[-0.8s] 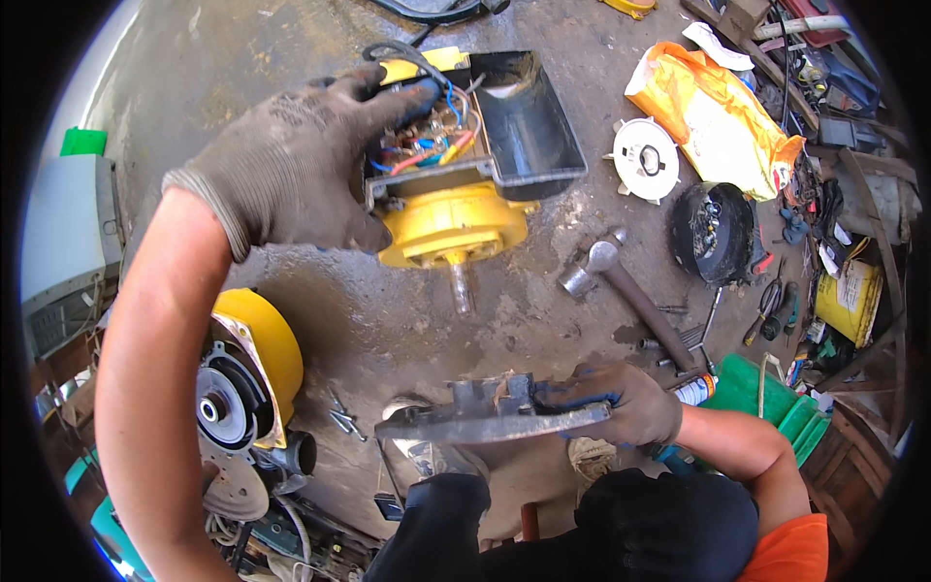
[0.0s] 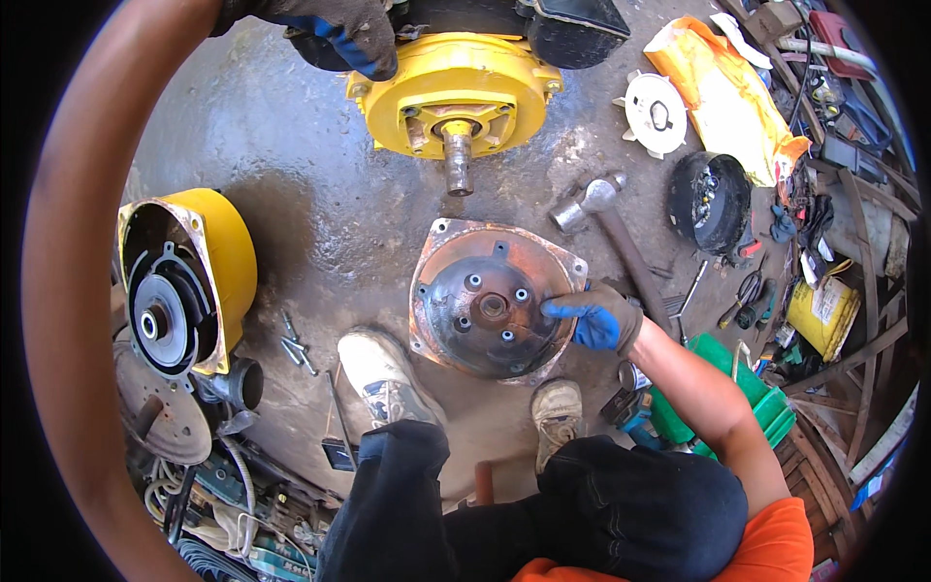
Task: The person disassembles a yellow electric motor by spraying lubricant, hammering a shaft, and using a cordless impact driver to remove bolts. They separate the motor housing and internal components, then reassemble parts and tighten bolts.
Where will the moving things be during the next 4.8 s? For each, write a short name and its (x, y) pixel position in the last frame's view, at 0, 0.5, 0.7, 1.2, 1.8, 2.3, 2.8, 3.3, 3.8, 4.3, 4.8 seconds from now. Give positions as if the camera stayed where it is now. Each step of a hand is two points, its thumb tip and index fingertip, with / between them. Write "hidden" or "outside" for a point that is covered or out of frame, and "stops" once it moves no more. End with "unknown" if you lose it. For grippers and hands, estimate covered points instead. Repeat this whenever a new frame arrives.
yellow electric motor with open black terminal box: (458, 65) (469, 68) (469, 71) (459, 93) (466, 115) (460, 125) (447, 107) stops
rusty black metal pump cover plate: (492, 303) (493, 304) (489, 309) (460, 403) (465, 408) (463, 410) (460, 411) (468, 410) (463, 410) (462, 407) (473, 417)
left hand: (390, 89)/outside (415, 117)/outside (426, 113)/outside (362, 110)/outside (329, 133)/(439, 30) (359, 156)/(456, 56) (429, 296)/(486, 205) (451, 395)/(450, 369) (433, 372)/(430, 358) (339, 259)/(333, 261) (461, 426)/(463, 381)
right hand: (553, 305)/(537, 294) (548, 306)/(538, 299) (541, 327)/(529, 302) (542, 439)/(514, 412) (544, 448)/(512, 423) (542, 449)/(511, 423) (536, 447)/(509, 424) (523, 442)/(499, 423) (517, 440)/(495, 420) (522, 437)/(500, 421) (524, 438)/(499, 420)

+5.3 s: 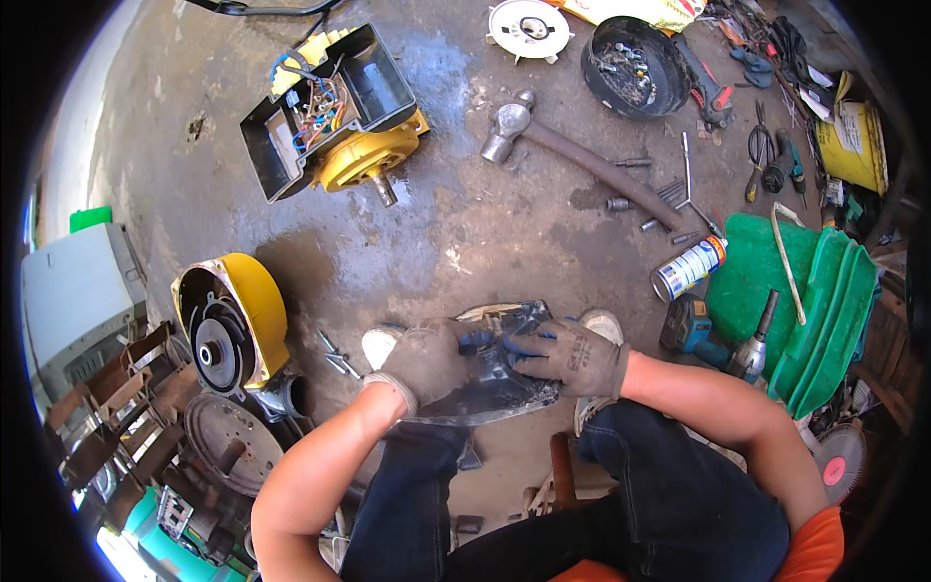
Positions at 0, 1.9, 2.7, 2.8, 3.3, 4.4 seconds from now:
rusty black metal pump cover plate: (484, 367) (441, 295) (311, 390) (308, 419) (364, 463) (357, 470)
left hand: (474, 367)/(476, 335) (363, 325)/(369, 299) (263, 429)/(265, 405) (273, 455)/(269, 432) (350, 479)/(348, 465) (326, 484)/(330, 463)
right hand: (554, 381)/(518, 367) (499, 316)/(480, 287) (385, 378)/(367, 370) (370, 409)/(360, 400) (364, 448)/(368, 435) (385, 461)/(375, 437)

